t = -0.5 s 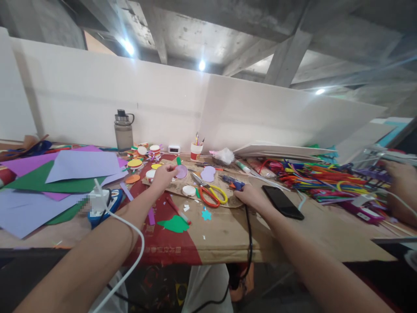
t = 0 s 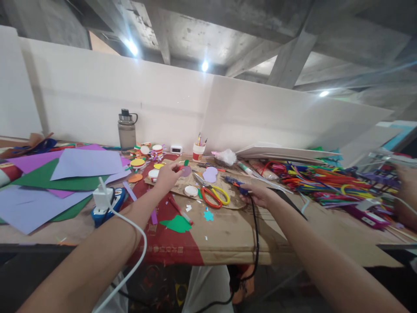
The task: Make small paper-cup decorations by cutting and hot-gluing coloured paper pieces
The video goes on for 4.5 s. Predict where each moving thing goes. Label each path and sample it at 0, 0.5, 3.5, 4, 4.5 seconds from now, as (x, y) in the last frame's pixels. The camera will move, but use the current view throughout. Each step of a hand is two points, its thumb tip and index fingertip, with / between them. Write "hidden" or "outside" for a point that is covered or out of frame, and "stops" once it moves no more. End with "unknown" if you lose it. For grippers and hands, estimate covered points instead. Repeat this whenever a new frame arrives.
purple-topped cup decoration with green tab: (185, 171) (181, 169) (184, 166) (185, 167) (177, 165)
left hand: (184, 170)/(184, 170) (182, 168)/(178, 168) (182, 165)/(181, 164) (182, 165)/(181, 165) (178, 164)/(175, 163)
right hand: (239, 184)/(239, 187) (237, 183)/(241, 191) (199, 192)/(200, 200) unknown

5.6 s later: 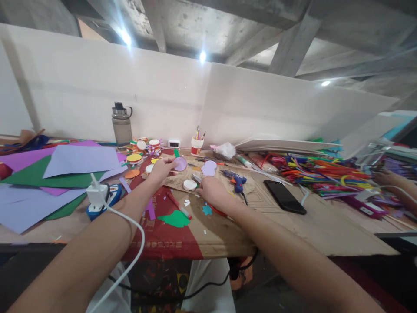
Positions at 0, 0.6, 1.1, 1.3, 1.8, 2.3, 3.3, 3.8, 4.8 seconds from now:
scissors with red and yellow handles: (204, 189) (216, 194) stops
small green paper strip: hidden hidden (194, 173) (192, 172) (190, 168) (193, 171) (186, 168) stops
right hand: (199, 189)/(203, 188) (201, 188)/(199, 188) (202, 174)/(198, 172) (199, 172)/(197, 171) (190, 165)/(192, 166) (192, 170)/(192, 171) (189, 171)/(191, 173) (188, 172)/(189, 174) (188, 173)/(189, 178)

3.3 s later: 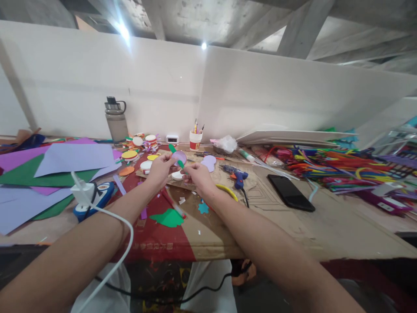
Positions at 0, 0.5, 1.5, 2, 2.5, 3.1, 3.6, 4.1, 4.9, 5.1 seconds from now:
purple-topped cup decoration with green tab: (179, 158) (181, 159) (179, 161) (179, 161) (175, 159) (172, 160) (179, 162) (170, 160) stops
small green paper strip: (180, 164) (182, 165) (180, 167) (180, 166) (177, 167) (171, 169) (179, 168) (179, 194) stops
left hand: (181, 156)/(176, 158) (183, 159)/(179, 159) (181, 161)/(175, 161) (180, 161)/(175, 160) (178, 160)/(172, 159) (174, 160)/(169, 161) (181, 161)/(178, 161) (174, 157)/(169, 158) (171, 158)/(169, 159) (171, 160)/(168, 160)
right hand: (184, 168)/(186, 170) (183, 168)/(183, 170) (183, 170)/(184, 175) (184, 170)/(183, 176) (186, 167)/(183, 174) (187, 169)/(186, 176) (178, 172)/(181, 180) (181, 184)/(191, 191) (233, 186)/(240, 184) (220, 190)/(223, 188)

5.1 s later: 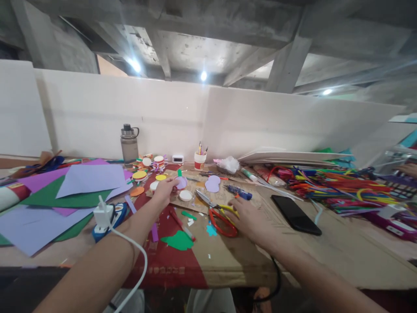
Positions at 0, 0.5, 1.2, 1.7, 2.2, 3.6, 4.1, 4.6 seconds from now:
purple-topped cup decoration with green tab: (180, 183) (180, 183) (178, 184) (174, 173) (181, 173) (184, 174) (183, 174) (177, 174)
scissors with red and yellow handles: (217, 213) (221, 206) (208, 212) (210, 208) (214, 208) stops
left hand: (181, 181)/(178, 182) (180, 182)/(178, 182) (177, 182)/(176, 181) (175, 171)/(174, 171) (179, 174)/(179, 173) (182, 175)/(181, 175) (182, 174)/(181, 175) (177, 172)/(174, 172)
right hand: (229, 212)/(231, 209) (227, 211)/(217, 195) (210, 207)/(204, 194) (207, 209)/(203, 199) (204, 212)/(207, 213) (206, 213)/(209, 215) (207, 214)/(202, 211) (202, 207)/(203, 211)

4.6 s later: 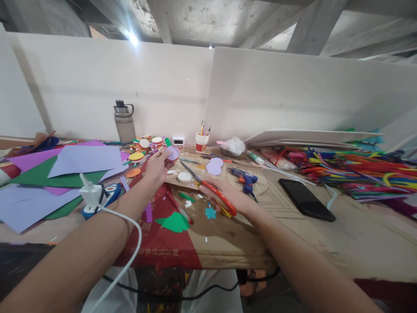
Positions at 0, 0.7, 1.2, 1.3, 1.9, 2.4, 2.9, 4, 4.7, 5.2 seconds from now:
left hand: (172, 151)/(169, 151) (170, 152)/(166, 151) (173, 152)/(166, 154) (174, 152)/(167, 154) (177, 153)/(170, 159) (179, 155)/(171, 161) (178, 155)/(172, 159) (178, 156)/(173, 157) (178, 156)/(172, 153) (173, 155)/(166, 154)
right hand: (198, 188)/(200, 192) (201, 189)/(202, 181) (200, 188)/(205, 181) (201, 188)/(205, 180) (201, 187)/(206, 182) (204, 186)/(206, 182) (204, 185)/(206, 177) (204, 186)/(206, 175) (206, 186)/(208, 179) (210, 186)/(211, 183)

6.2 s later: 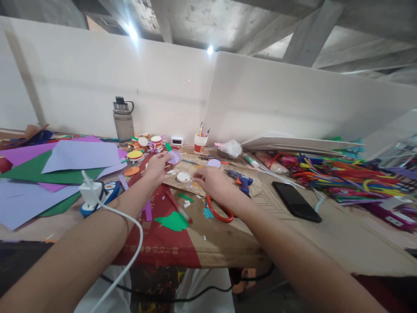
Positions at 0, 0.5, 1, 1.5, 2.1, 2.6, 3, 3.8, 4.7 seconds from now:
right hand: (197, 178)/(196, 181) (186, 180)/(187, 174) unknown

